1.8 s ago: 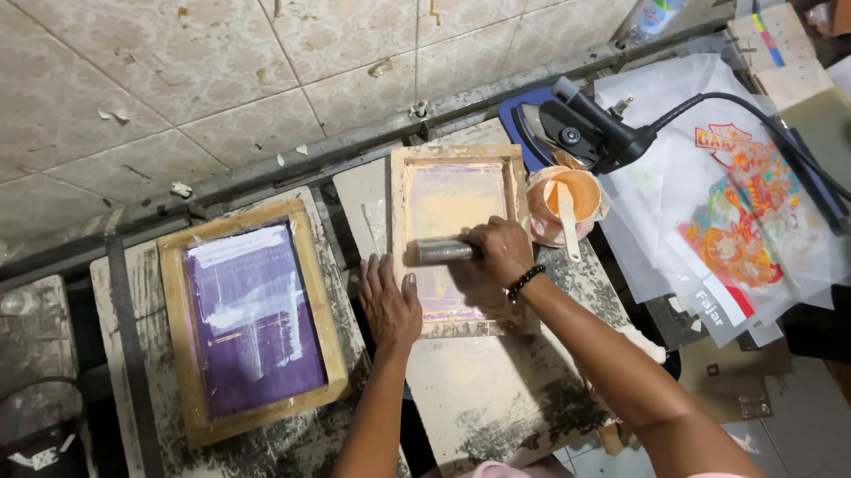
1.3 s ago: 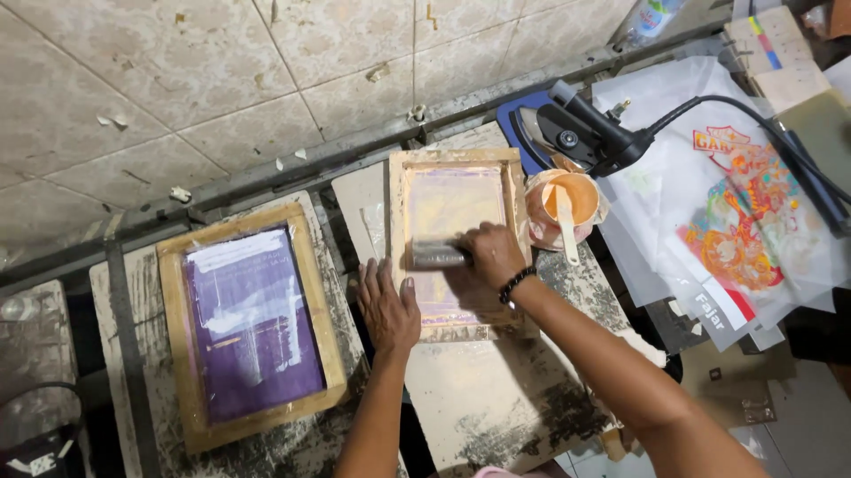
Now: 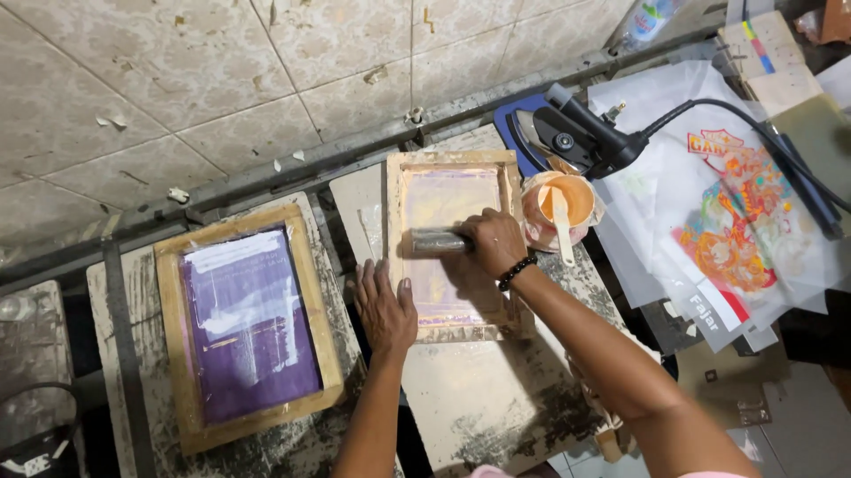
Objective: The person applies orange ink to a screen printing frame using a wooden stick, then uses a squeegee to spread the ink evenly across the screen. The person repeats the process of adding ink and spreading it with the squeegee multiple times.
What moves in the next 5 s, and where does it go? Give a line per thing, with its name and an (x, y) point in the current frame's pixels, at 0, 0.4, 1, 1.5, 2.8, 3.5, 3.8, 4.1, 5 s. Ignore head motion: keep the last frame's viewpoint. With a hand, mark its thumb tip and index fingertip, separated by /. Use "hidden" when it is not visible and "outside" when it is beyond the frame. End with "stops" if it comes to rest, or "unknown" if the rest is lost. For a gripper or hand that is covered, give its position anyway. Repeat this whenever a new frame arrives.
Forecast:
ink-stained squeegee: (443, 242) (448, 245) (442, 260) (444, 251) (446, 206) (439, 215) (445, 232) (441, 199) (448, 229)
right hand: (466, 245)/(465, 241) (468, 248)/(465, 240) (465, 269)/(465, 257) (469, 254)/(464, 246) (468, 208)/(468, 209) (455, 219)/(455, 218) (469, 239)/(463, 227) (462, 195)/(463, 200) (473, 237)/(467, 228)

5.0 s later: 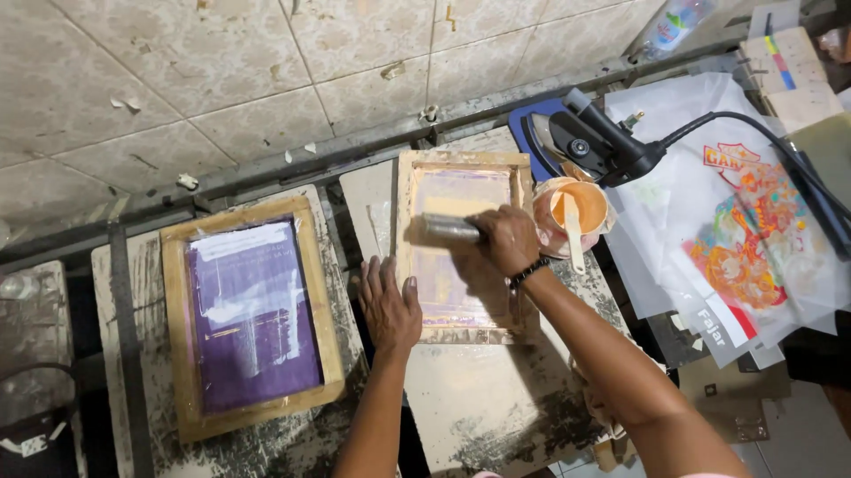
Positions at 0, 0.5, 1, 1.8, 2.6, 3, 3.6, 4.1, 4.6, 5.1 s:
ink-stained squeegee: (455, 228) (447, 250) (461, 250) (457, 211) (465, 158) (447, 208) (448, 197) (454, 228) (454, 212) (447, 249)
right hand: (479, 237)/(474, 228) (468, 247)/(470, 249) (481, 268)/(477, 250) (476, 227)/(471, 201) (482, 180)/(488, 158) (464, 212)/(461, 204) (472, 196)/(468, 203) (477, 228)/(474, 232) (475, 215)/(471, 219) (465, 253)/(466, 252)

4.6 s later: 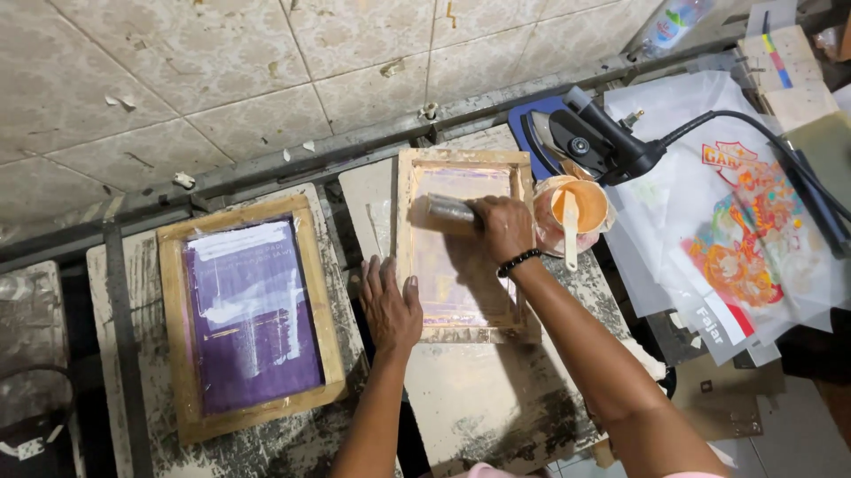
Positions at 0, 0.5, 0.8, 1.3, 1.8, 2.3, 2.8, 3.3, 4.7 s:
ink-stained squeegee: (456, 211) (449, 248) (448, 215) (450, 184) (446, 251) (440, 239) (431, 240) (431, 240) (447, 221)
wooden ink stick: (570, 231) (570, 231) (570, 231) (570, 231) (570, 231) (570, 231) (588, 237) (603, 237) (599, 234)
left hand: (411, 276)/(393, 258) (412, 274)/(393, 258) (410, 275)/(393, 259) (411, 275)/(392, 257) (413, 284)/(391, 262) (607, 286)/(550, 245) (621, 271)/(592, 270) (652, 279)/(612, 272) (417, 283)/(400, 264)
right hand: (478, 214)/(474, 218) (467, 252)/(468, 251) (461, 214)/(461, 215) (470, 183)/(468, 187) (470, 253)/(466, 256) (458, 268)/(452, 243) (452, 265)/(446, 240) (453, 264)/(448, 238) (462, 223)/(459, 214)

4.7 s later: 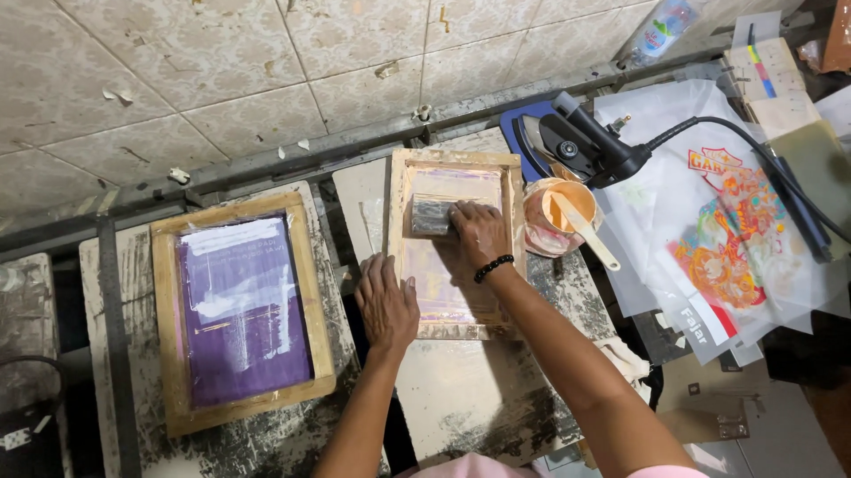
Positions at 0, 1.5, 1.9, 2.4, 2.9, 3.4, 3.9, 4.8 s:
ink-stained squeegee: (440, 218) (449, 225) (443, 234) (441, 234) (444, 189) (446, 209) (446, 194) (445, 250)
right hand: (454, 220)/(451, 212) (465, 231)/(466, 230) (463, 233)/(468, 239) (457, 239)/(452, 234) (468, 190)/(465, 193) (468, 215)/(463, 214) (471, 198)/(469, 203) (463, 252)/(457, 249)

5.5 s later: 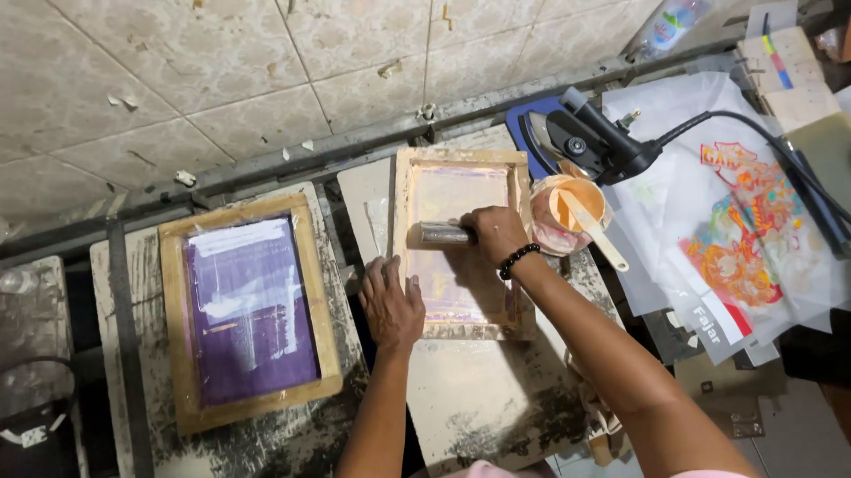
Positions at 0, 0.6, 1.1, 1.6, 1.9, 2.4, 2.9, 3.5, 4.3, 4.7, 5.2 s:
ink-stained squeegee: (449, 234) (444, 226) (449, 192) (450, 225) (451, 243) (445, 193) (446, 266) (450, 246) (460, 241) (451, 249) (446, 222)
right hand: (468, 237)/(472, 233) (459, 232)/(457, 229) (469, 189)/(470, 189) (472, 238)/(473, 232) (468, 248)/(467, 244) (466, 195)/(466, 196) (471, 270)/(476, 264) (472, 246)/(472, 247) (483, 255)/(483, 249) (466, 259)/(468, 249) (469, 221)/(468, 221)

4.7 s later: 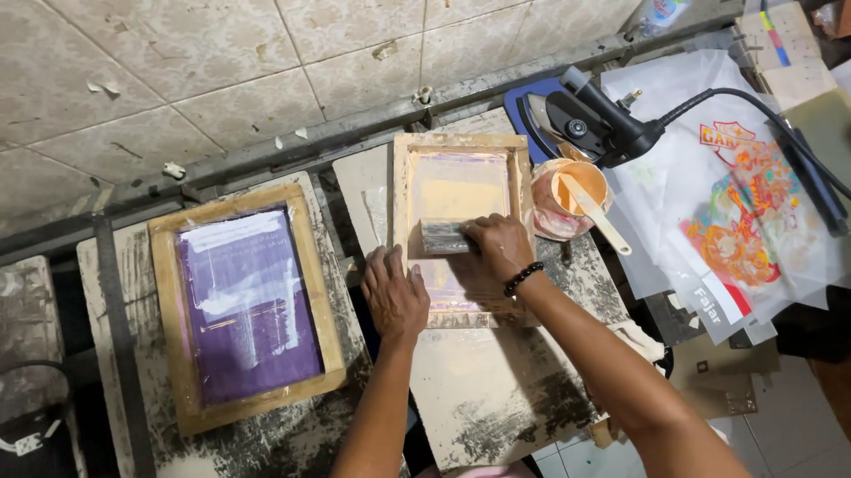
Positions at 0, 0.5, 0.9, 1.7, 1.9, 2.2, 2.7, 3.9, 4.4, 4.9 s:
ink-stained squeegee: (451, 236) (445, 209) (451, 218) (439, 196) (445, 242) (451, 200) (448, 189) (508, 240) (544, 235) (585, 212)
left hand: (415, 267)/(398, 248) (414, 265)/(397, 247) (415, 266)/(399, 247) (415, 265)/(398, 246) (416, 265)/(399, 247) (418, 267)/(400, 248) (416, 266)/(399, 248) (425, 335)/(418, 311) (427, 329)/(414, 313) (416, 298)/(412, 279)
right hand: (467, 246)/(468, 236) (469, 207)/(468, 207) (474, 227)/(476, 222) (459, 192)/(461, 191) (466, 245)/(470, 243) (477, 204)/(477, 204) (477, 188)/(475, 190) (501, 262)/(512, 258) (538, 257)/(551, 253) (565, 231)/(590, 232)

